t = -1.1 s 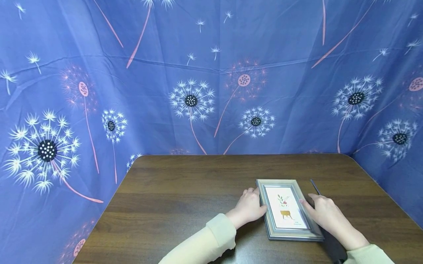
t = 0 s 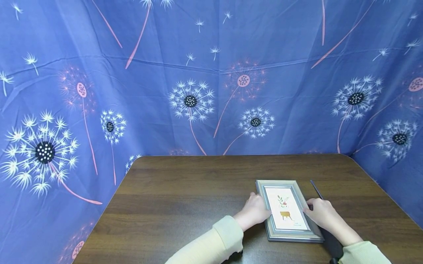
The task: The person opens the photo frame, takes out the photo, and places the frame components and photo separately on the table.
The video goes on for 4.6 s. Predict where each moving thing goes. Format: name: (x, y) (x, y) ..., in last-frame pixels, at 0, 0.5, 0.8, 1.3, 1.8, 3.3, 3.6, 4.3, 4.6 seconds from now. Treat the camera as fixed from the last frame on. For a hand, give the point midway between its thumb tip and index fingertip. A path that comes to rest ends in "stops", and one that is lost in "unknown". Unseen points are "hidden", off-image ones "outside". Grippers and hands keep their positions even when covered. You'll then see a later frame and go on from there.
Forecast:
rectangular photo frame: (286, 209) (285, 210) (286, 211) (285, 211) (284, 208) (283, 205) (283, 205) (281, 204) (279, 204)
right hand: (311, 209) (311, 211) (312, 212) (312, 212) (311, 204) (307, 191) (303, 190) (296, 185) (291, 185)

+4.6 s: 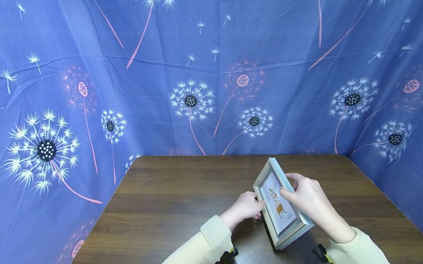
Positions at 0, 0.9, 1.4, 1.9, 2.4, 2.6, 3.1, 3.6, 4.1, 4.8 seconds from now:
rectangular photo frame: (278, 202) (278, 206) (276, 207) (273, 208) (271, 206) (268, 204) (267, 203) (266, 202) (264, 202) (262, 202)
left hand: (268, 206) (273, 174) (279, 172) (275, 170) (275, 168) (274, 168) (272, 168) (271, 167) (269, 167) (260, 169)
right hand: (290, 183) (285, 188) (283, 188) (280, 187) (279, 185) (277, 177) (276, 179) unknown

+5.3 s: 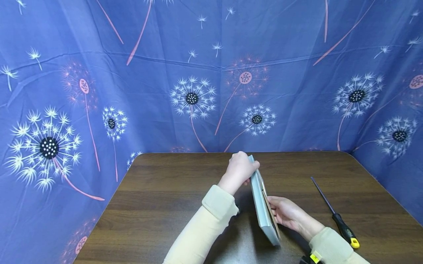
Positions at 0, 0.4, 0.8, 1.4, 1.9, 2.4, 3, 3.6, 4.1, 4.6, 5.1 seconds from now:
rectangular photo frame: (262, 200) (261, 201) (259, 201) (257, 201) (253, 202) (249, 205) (246, 210) stops
left hand: (259, 169) (254, 169) (249, 171) (243, 175) (238, 178) (233, 183) (230, 189) (229, 193) (230, 192) (232, 194) (232, 195)

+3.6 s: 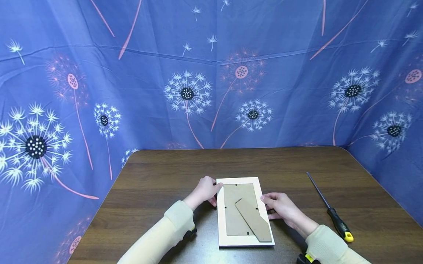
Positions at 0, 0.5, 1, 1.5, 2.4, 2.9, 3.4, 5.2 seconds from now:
right hand: (265, 201) (266, 201) (266, 201) (265, 201) (265, 202) (269, 203) (291, 198) unknown

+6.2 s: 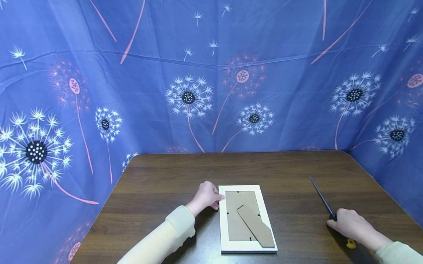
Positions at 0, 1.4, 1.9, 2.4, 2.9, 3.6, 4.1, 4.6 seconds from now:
black and yellow screwdriver: (331, 213) (325, 195) (320, 191) (316, 191) (309, 191) (298, 192) (292, 191) (285, 195)
right hand: (341, 226) (336, 205) (332, 202) (329, 201) (321, 201) (312, 201) (307, 198) (300, 201)

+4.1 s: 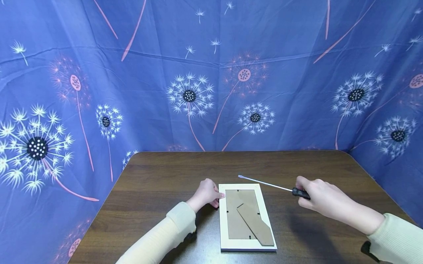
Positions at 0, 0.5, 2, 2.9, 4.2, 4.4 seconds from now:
black and yellow screwdriver: (292, 191) (286, 195) (277, 204) stops
left hand: (226, 198) (226, 198) (226, 197) (227, 211) stops
right hand: (308, 198) (300, 200) (294, 207) (294, 210) (290, 207) (290, 210)

